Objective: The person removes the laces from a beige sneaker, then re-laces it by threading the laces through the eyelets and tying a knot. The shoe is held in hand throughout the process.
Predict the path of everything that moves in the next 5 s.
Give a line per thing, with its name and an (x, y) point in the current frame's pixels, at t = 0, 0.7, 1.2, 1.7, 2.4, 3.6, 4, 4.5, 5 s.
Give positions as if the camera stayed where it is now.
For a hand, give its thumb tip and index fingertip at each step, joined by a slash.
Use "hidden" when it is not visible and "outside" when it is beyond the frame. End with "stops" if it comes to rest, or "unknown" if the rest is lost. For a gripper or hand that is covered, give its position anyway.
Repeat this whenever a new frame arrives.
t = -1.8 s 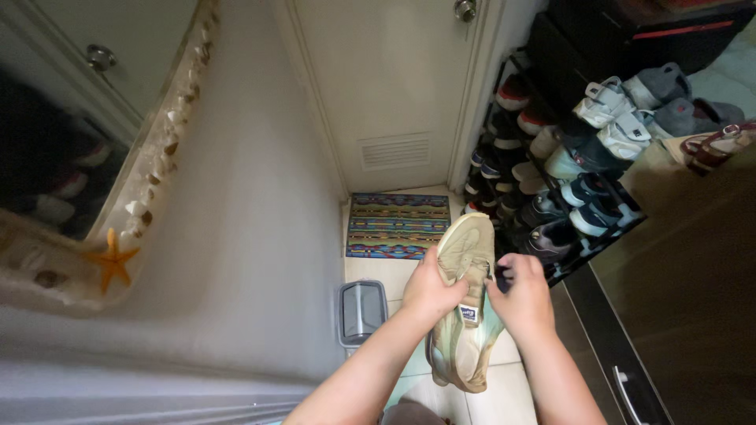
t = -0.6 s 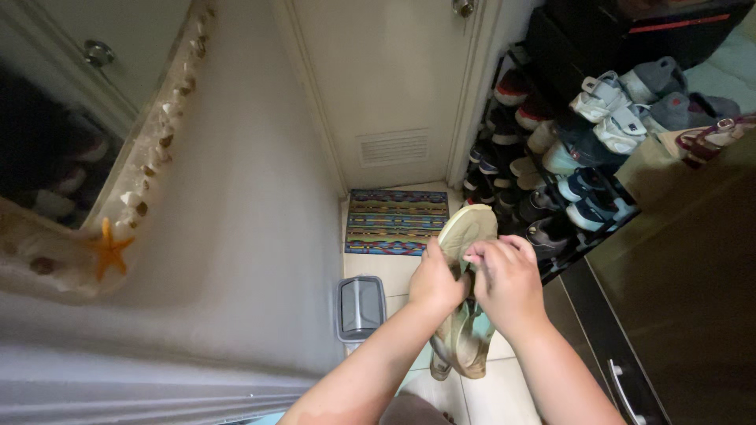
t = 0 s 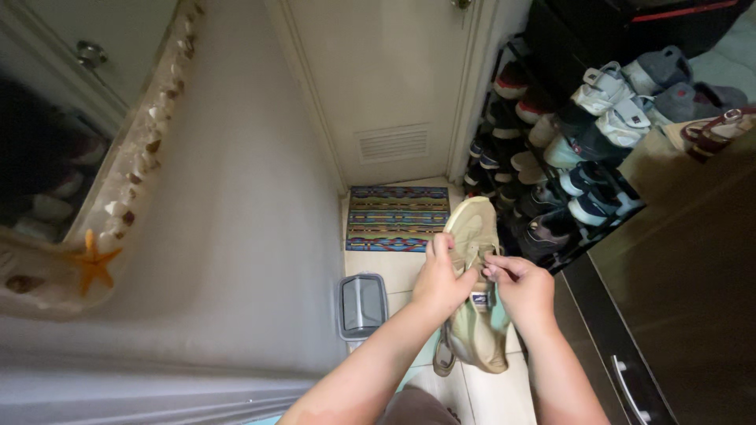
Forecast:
beige sneaker: (475, 287) (481, 294) (483, 291) (482, 292) (491, 298) (476, 312) (462, 289) (470, 292) (469, 286)
beige shoelace: (482, 255) (485, 267) (485, 267) (486, 271) (490, 271) (475, 255) (541, 248) (475, 254) (457, 262)
left hand: (472, 270)/(450, 243) (484, 282)/(467, 247) (480, 287)/(484, 256) (483, 291)/(484, 259) (487, 288)/(486, 258) (486, 296)/(472, 258) (455, 274)/(447, 250) (466, 274)/(464, 250) (468, 271)/(463, 247)
right hand: (493, 269)/(491, 258) (492, 265)/(490, 261) (493, 267)/(491, 262) (493, 270)/(489, 266) (497, 270)/(495, 265) (483, 232)/(480, 232) (693, 252)/(693, 267) (480, 267)/(484, 250) (465, 259)/(462, 264)

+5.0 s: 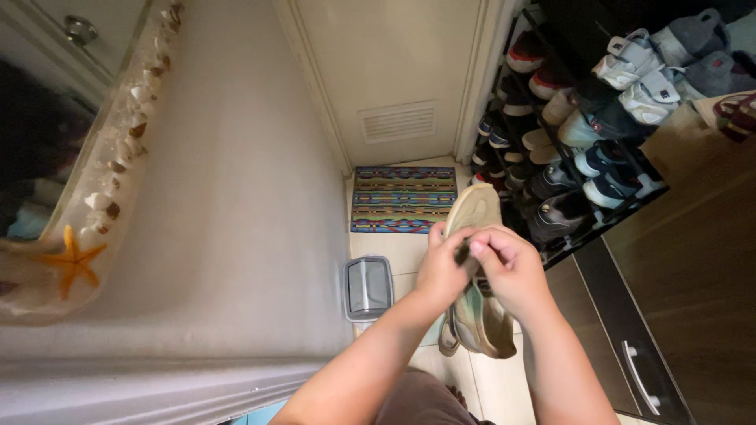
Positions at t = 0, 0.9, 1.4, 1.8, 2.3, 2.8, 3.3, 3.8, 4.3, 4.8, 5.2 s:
beige sneaker: (478, 274) (467, 276) (460, 270) (445, 259) (447, 254) (451, 256) (458, 253) (479, 267) (486, 246) (473, 257) (466, 264)
beige shoelace: (465, 249) (487, 245) (474, 230) (479, 237) (477, 230) (476, 229) (482, 220) (487, 232) (496, 230) (493, 227) (505, 232)
left hand: (477, 258)/(472, 232) (458, 257)/(463, 230) (446, 245)/(456, 218) (440, 231)/(448, 208) (439, 228)/(450, 203) (442, 231)/(453, 206) (456, 230)/(467, 206) (473, 244)/(458, 231) (469, 255)/(474, 228) (463, 233)/(468, 217) (453, 238)/(462, 224)
right hand: (475, 247)/(471, 251) (501, 254)/(506, 242) (478, 236)/(492, 225) (480, 243)/(477, 251) (488, 238)/(487, 231) (481, 231)/(482, 231) (499, 229)/(491, 233) (483, 245)/(506, 217) (503, 248)/(520, 223) (509, 235)/(512, 235) (578, 237)/(563, 241)

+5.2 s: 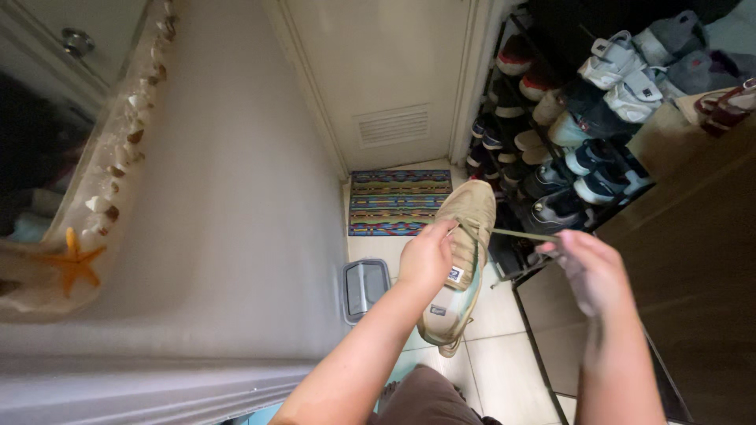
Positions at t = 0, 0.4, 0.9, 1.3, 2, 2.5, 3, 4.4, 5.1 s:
beige sneaker: (458, 263) (417, 264) (461, 278) (474, 288) (453, 279) (464, 283) (468, 280) (483, 288) (483, 303)
beige shoelace: (496, 233) (546, 251) (486, 251) (487, 253) (550, 257) (496, 258) (472, 248) (494, 250) (496, 260)
left hand: (445, 238)/(454, 225) (407, 237)/(411, 226) (450, 256)/(453, 239) (480, 259)/(481, 251) (459, 249)/(459, 248) (464, 248)/(463, 240) (461, 243)/(464, 243) (491, 260)/(487, 245) (495, 269)/(489, 258)
right hand: (566, 236)/(552, 241) outside/(729, 289) (543, 247)/(536, 250) (487, 255)/(490, 260) (711, 259)/(685, 287) (554, 251)/(545, 244) (475, 257)/(476, 256) (499, 255)/(498, 252) (502, 262)/(494, 255)

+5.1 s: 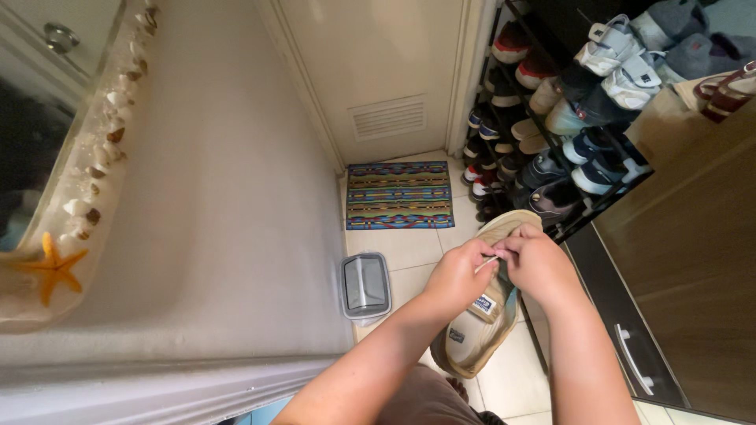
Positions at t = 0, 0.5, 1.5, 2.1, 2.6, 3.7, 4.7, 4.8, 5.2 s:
beige sneaker: (487, 297) (491, 303) (505, 271) (574, 286) (503, 282) (503, 288) (468, 325) (465, 325) (475, 324)
beige shoelace: (499, 253) (499, 261) (488, 239) (560, 256) (511, 244) (502, 245) (457, 261) (458, 258) (463, 250)
left hand: (498, 263)/(492, 252) (501, 278)/(492, 257) (466, 223)/(471, 225) (383, 239)/(381, 246) (484, 251)/(482, 250) (500, 257)/(498, 240) (520, 203)/(511, 219) (524, 175)/(518, 194) (501, 104)/(501, 132)
right hand: (505, 255)/(497, 248) (504, 251)/(500, 249) (536, 271)/(540, 265) (599, 286)/(602, 291) (525, 270)/(530, 257) (526, 271)/(520, 254) (476, 301)/(461, 287) (475, 303)/(461, 290) (487, 307)/(479, 296)

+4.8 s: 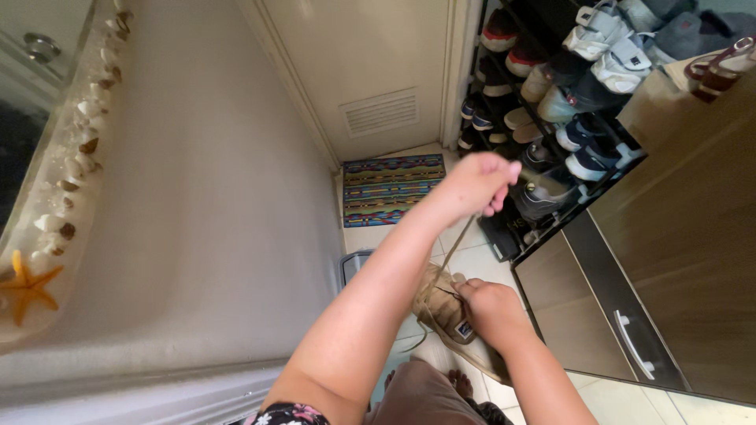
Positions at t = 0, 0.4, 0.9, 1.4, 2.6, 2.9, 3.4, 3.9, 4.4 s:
beige sneaker: (461, 321) (471, 319) (500, 302) (495, 301) (484, 302) (482, 303) (480, 300) (486, 304) (485, 308)
beige shoelace: (451, 254) (454, 247) (480, 250) (485, 244) (466, 245) (460, 246) (458, 243) (457, 248) (457, 252)
left hand: (515, 168)/(509, 187) (486, 97)/(488, 125) (464, 289)/(477, 286) (473, 245)/(473, 247) (475, 274)/(483, 270) (492, 278)/(487, 269) (486, 260)/(482, 258) (478, 264)/(472, 268) (477, 268)/(475, 268)
right hand: (470, 299)/(456, 286) (483, 302)/(474, 291) (516, 274)/(515, 263) (512, 271)/(510, 261) (498, 268)/(497, 258) (494, 270)/(492, 261) (493, 267)/(491, 259) (500, 269)/(494, 262) (499, 273)/(492, 267)

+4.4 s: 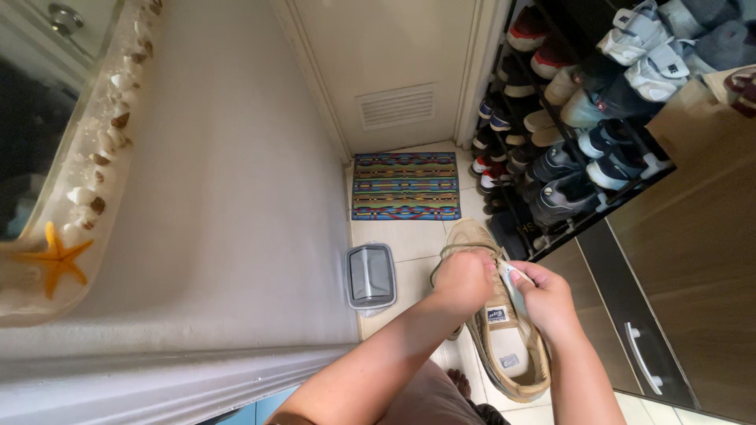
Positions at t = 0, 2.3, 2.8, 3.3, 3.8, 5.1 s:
beige sneaker: (496, 307) (459, 266) (473, 268) (448, 254) (450, 258) (480, 273)
beige shoelace: (471, 249) (531, 258) (495, 234) (527, 248) (534, 256) (486, 238)
left hand: (491, 266)/(489, 267) (445, 242)/(444, 238) (459, 242)/(459, 240) (430, 228)/(427, 225) (440, 230)/(435, 227) (475, 243)/(475, 241)
right hand: (512, 273)/(506, 266) (724, 246)/(719, 239) (505, 254)/(507, 255) (598, 287)/(589, 285) (638, 295)/(629, 301) (493, 243)/(498, 237)

